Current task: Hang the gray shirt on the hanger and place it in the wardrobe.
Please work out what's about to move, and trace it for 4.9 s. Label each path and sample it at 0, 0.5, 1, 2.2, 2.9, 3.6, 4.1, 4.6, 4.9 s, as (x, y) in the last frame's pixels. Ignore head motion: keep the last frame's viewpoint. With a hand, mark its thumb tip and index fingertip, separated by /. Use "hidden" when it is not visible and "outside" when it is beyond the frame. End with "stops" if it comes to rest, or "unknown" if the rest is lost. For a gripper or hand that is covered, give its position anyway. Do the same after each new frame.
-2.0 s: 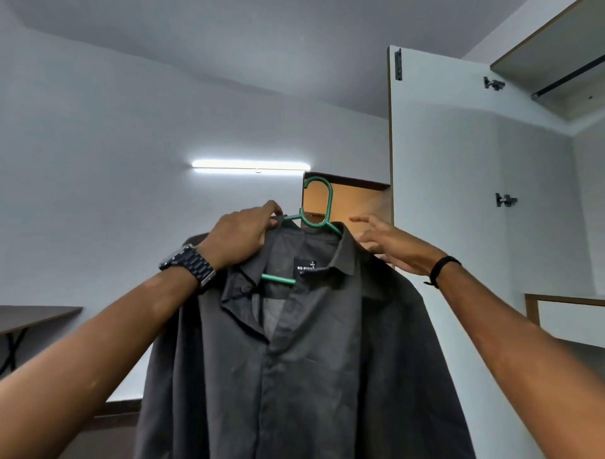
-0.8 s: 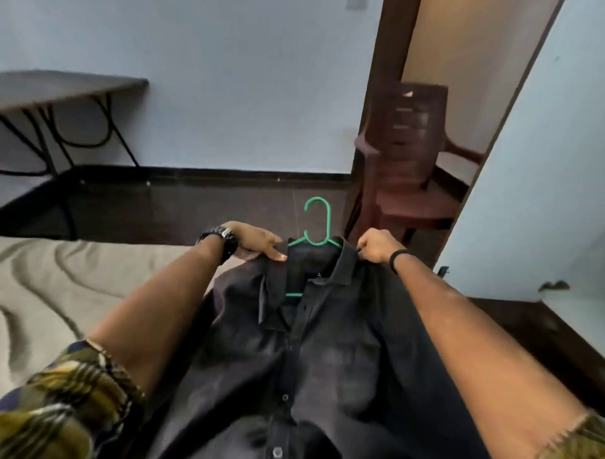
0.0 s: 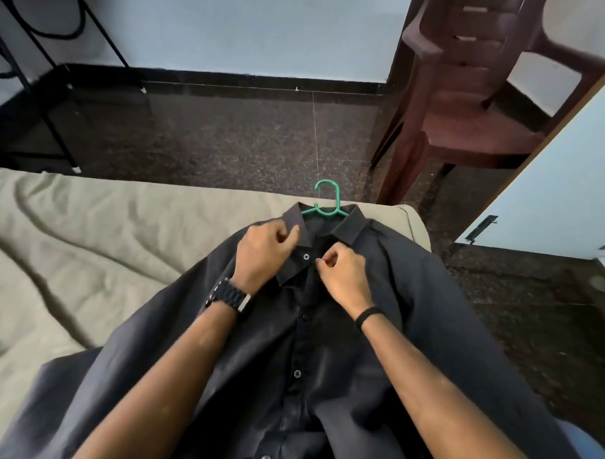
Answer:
left hand: (298, 229)/(277, 246) (306, 236)/(301, 245) (311, 274)/(310, 268) (312, 265)/(319, 265) (314, 267)/(318, 264) (317, 267)/(319, 264) (316, 268)/(312, 266) (311, 265)/(309, 261) (316, 262)/(305, 260)
right hand: (317, 259)/(323, 263) (320, 276)/(327, 274) (323, 269)/(323, 266) (325, 267)/(322, 261) (325, 268)/(322, 265) (325, 268)/(324, 263) (333, 264)/(326, 257) (325, 268)/(323, 265) (321, 271)/(320, 266)

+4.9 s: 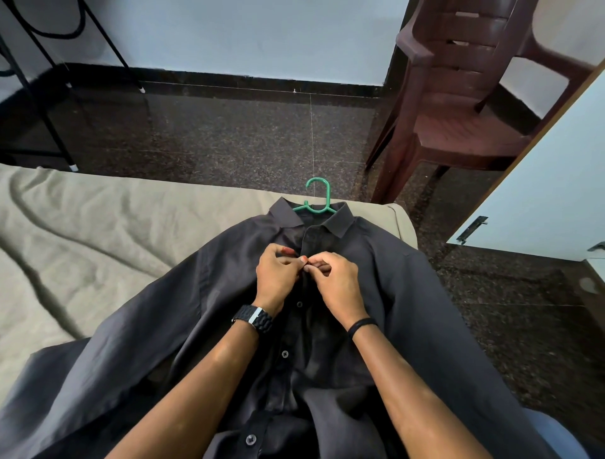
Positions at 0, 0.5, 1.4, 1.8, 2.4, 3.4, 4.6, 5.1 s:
dark gray shirt: (301, 339) (302, 337) (303, 323) (302, 325) (304, 322) (303, 322) (306, 317) (313, 311)
left hand: (304, 257)/(293, 255) (304, 260)/(302, 257) (307, 226)/(308, 226) (308, 222)/(307, 231) (305, 220)/(308, 227) (305, 227)/(308, 229) (300, 221)/(295, 223) (300, 219)/(296, 209)
right hand: (308, 266)/(308, 261) (311, 265)/(309, 267) (311, 218)/(323, 227) (316, 223)/(318, 231) (311, 230)/(326, 225) (318, 232)/(327, 221) (338, 215)/(334, 213) (334, 219)/(338, 209)

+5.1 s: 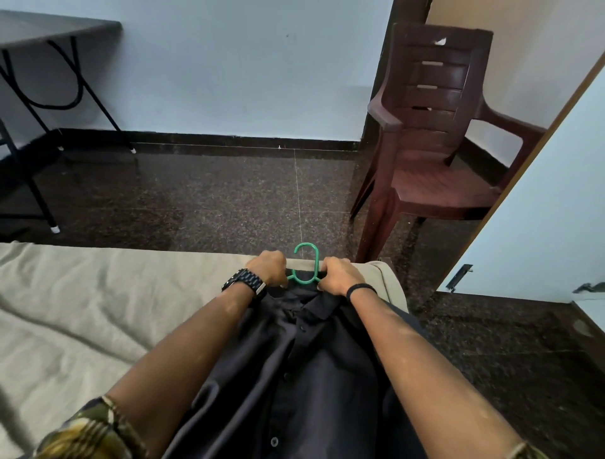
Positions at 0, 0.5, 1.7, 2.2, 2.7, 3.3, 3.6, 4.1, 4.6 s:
dark gray shirt: (302, 388) (331, 279) hidden hidden hidden outside hidden hidden hidden
green plastic hanger: (305, 278) (361, 97) hidden hidden hidden hidden hidden hidden hidden
left hand: (285, 284)/(281, 272) (332, 106)/(318, 81) unknown
right hand: (320, 282)/(324, 270) (374, 107)/(399, 121) unknown

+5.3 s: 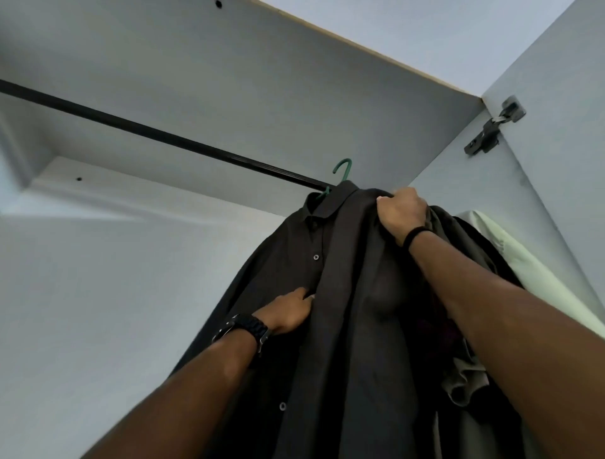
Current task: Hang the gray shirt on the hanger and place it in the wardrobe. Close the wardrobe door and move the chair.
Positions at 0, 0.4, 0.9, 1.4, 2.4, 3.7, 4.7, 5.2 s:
dark gray shirt: (326, 326) (325, 324) (329, 351) (323, 381) (330, 429) outside stops
green plastic hanger: (340, 180) (339, 186) (336, 192) (336, 192) (336, 192) hidden hidden hidden
left hand: (317, 293)/(312, 294) (325, 288)/(329, 277) (342, 378)/(312, 324) (263, 406)/(271, 371) outside unknown
right hand: (387, 199)/(385, 207) (364, 204)/(369, 205) (340, 266)/(374, 229) (377, 322)/(387, 302) outside unknown

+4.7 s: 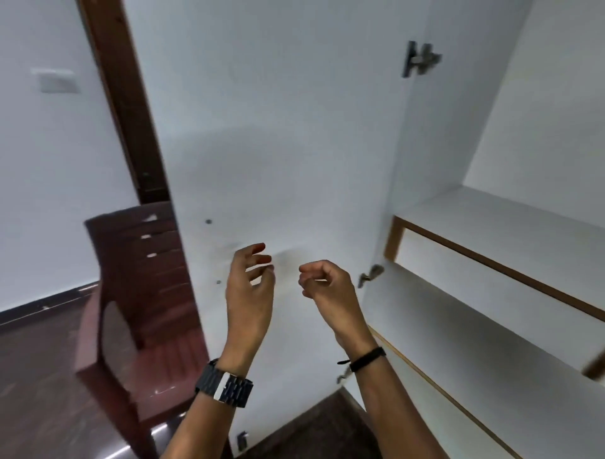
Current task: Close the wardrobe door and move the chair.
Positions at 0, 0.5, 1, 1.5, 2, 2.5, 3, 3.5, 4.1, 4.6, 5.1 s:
wooden wardrobe door with handle: (284, 199) (250, 177) (255, 199) (447, 306) outside outside (575, 181) hidden hidden hidden hidden
left hand: (265, 267)/(265, 244) (160, 209)/(181, 205) (179, 245)/(198, 240) (358, 360)/(386, 338) (567, 338)/(573, 315) outside outside outside unknown
right hand: (306, 281)/(297, 272) (200, 247)/(224, 215) (217, 261)/(232, 237) (410, 333)/(397, 305) outside outside outside outside unknown

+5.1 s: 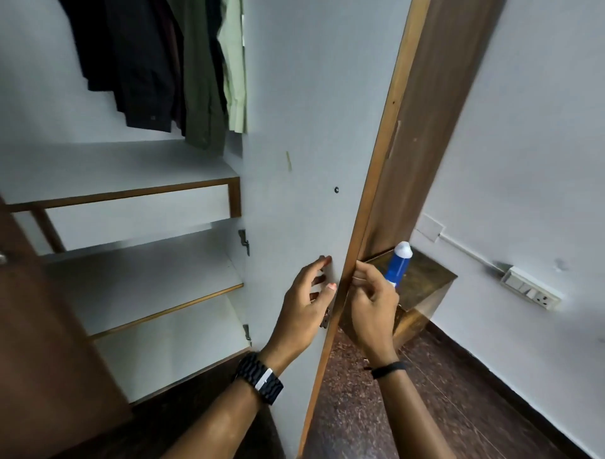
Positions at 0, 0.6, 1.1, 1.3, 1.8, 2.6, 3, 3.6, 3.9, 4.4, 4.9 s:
wooden wardrobe door with handle: (43, 360) (43, 360) outside outside outside outside outside stops
wooden wardrobe door with keyhole: (317, 199) (172, 176) (133, 121) (134, 120) (119, 120) (102, 120) (113, 118) (113, 118) (113, 118) hidden hidden
left hand: (332, 280)/(330, 254) (103, 291)/(92, 268) outside outside (1, 203)/outside (4, 202)/outside (1, 202)/outside outside outside outside unknown
right hand: (359, 289)/(349, 261) (124, 269)/(139, 230) (13, 198)/(11, 205) (10, 187)/(10, 193) (10, 179)/(9, 187) (10, 171)/(10, 180) (17, 183)/(23, 173) outside outside outside unknown

